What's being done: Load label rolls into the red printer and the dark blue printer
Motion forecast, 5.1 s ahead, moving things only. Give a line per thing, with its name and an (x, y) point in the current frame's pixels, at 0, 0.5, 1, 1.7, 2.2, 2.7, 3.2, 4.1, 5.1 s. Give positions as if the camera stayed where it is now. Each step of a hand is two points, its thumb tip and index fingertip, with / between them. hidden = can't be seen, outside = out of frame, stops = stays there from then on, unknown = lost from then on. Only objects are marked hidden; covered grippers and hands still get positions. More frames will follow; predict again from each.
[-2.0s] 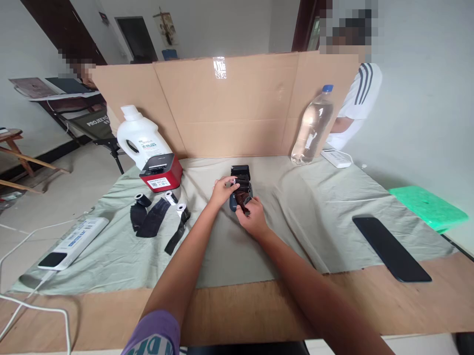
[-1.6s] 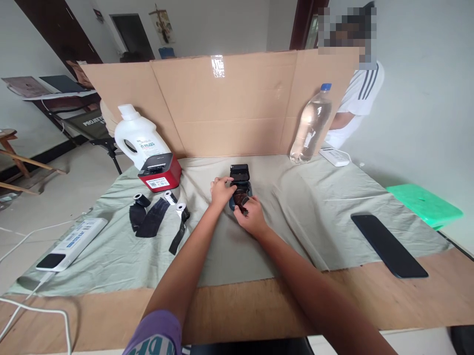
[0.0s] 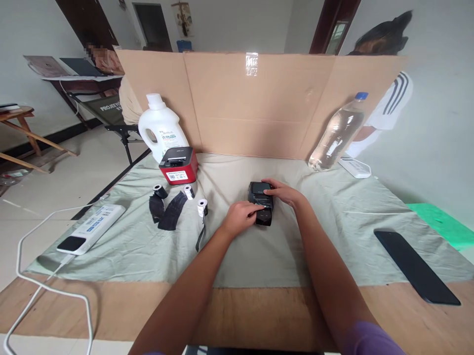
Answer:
dark blue printer: (260, 201) (258, 198) (324, 178) (334, 182) stops
red printer with black lid: (179, 166) (179, 166) (179, 166) (179, 166) (182, 165) (182, 165) (243, 162) (256, 192) (257, 194)
left hand: (254, 212)/(264, 209) (254, 213)/(250, 190) (319, 192)/(312, 170) (330, 190)/(324, 171) (172, 153)/(164, 145) (167, 164)/(171, 169) (230, 177)/(222, 162) (246, 202)/(241, 190) (240, 200)/(244, 193)
right hand: (264, 191)/(260, 181) (259, 189)/(265, 193) (340, 164)/(326, 171) (355, 171)/(347, 174) (232, 173)/(229, 166) (177, 174)/(186, 153) (240, 180)/(255, 147) (257, 207)/(274, 182) (276, 195)/(276, 179)

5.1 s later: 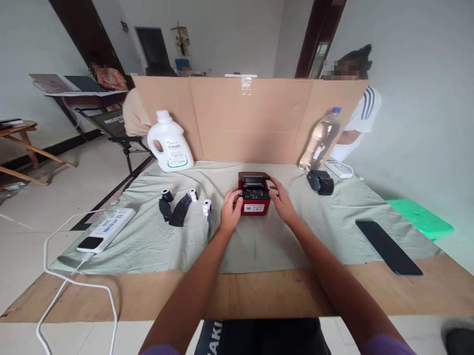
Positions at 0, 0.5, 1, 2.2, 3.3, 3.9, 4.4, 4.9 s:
red printer with black lid: (254, 194) (254, 190) (253, 190) (253, 190) (252, 190) (253, 196) (253, 182) (250, 186)
thin dark label roll: hidden (252, 178) (252, 178) (252, 178) (250, 179) (238, 165) (203, 175) (202, 181)

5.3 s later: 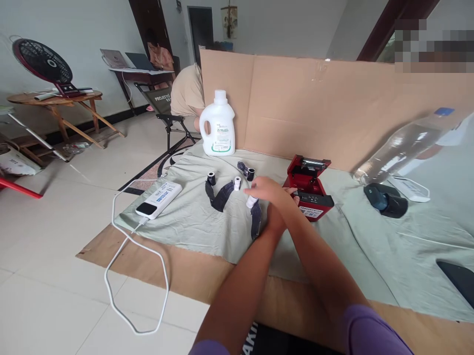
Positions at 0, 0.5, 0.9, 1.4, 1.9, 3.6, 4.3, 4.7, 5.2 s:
red printer with black lid: (308, 190) (318, 195) (328, 201) (328, 201) (328, 201) (325, 193) (320, 192) (319, 196) (319, 196)
white label roll with dark tail: (253, 204) (263, 188) (303, 177) (315, 181) (290, 196) (312, 184) (312, 196) (315, 194) hidden
right hand: (246, 190)/(252, 193) (276, 189)/(269, 180) (323, 183)/(318, 172) (329, 177)/(323, 174) (292, 198)/(285, 192) (314, 187)/(308, 184) (317, 175)/(319, 181) (326, 172)/(321, 173) (324, 192)/(321, 175)

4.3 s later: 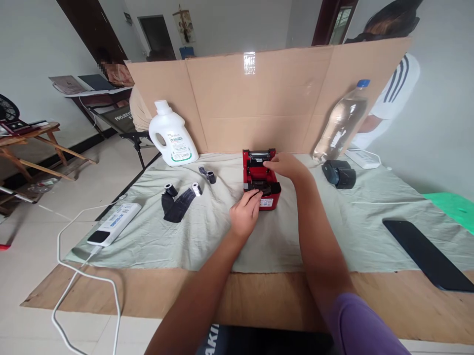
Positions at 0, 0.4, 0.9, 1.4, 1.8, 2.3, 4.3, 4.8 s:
red printer with black lid: (261, 181) (261, 186) (261, 186) (261, 186) (261, 187) (261, 186) (180, 163) (182, 167)
left hand: (257, 199)/(263, 193) (256, 200)/(263, 194) (257, 200)/(263, 194) (254, 197)/(244, 178) (253, 198)/(245, 181) (248, 197)/(241, 181) (167, 158)/(167, 162) (170, 161)/(174, 159)
right hand: (263, 165)/(268, 170) (271, 161)/(268, 163) (273, 179)/(271, 164) stops

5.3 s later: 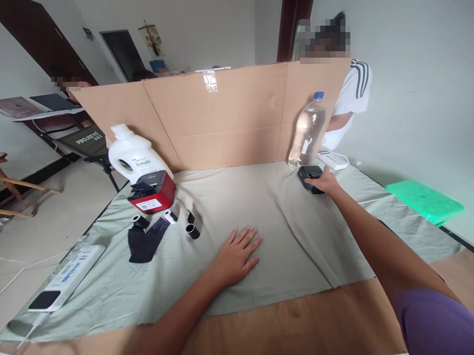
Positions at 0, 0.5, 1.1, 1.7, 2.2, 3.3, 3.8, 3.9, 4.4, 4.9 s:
dark blue printer: (281, 189) (246, 202) (239, 211) (239, 211) (238, 203) (236, 206) (238, 209) stops
white label roll with wide dark tail: (168, 217) (168, 217) (168, 217) (168, 217) (168, 217) (168, 217) (172, 212) (173, 213) (183, 199) (234, 184)
label roll with black tail: hidden hidden hidden hidden (239, 197) (164, 240) (167, 237) stops
left hand: (258, 259)/(263, 238) (256, 261)/(260, 245) (225, 217)/(223, 200) (225, 215)/(225, 204) (231, 214)/(227, 205) (228, 224)/(227, 207) unknown

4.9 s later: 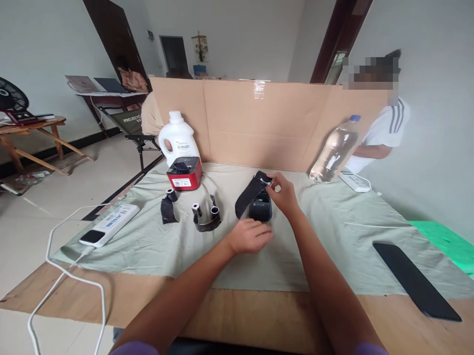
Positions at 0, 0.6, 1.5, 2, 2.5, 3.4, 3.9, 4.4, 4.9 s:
white label roll with wide dark tail: (262, 180) (261, 183) (260, 181) (260, 181) (259, 182) (260, 193) (262, 195) (259, 197) (261, 203)
left hand: (268, 238)/(273, 241) (261, 183)/(258, 169) stops
right hand: (270, 187)/(266, 178) (273, 188)/(267, 179) (271, 186)/(264, 179) (272, 185)/(262, 180) (270, 188)/(262, 181) (268, 194)/(262, 193) (267, 194)/(261, 191) (264, 198)/(263, 192) (265, 190)/(263, 185)

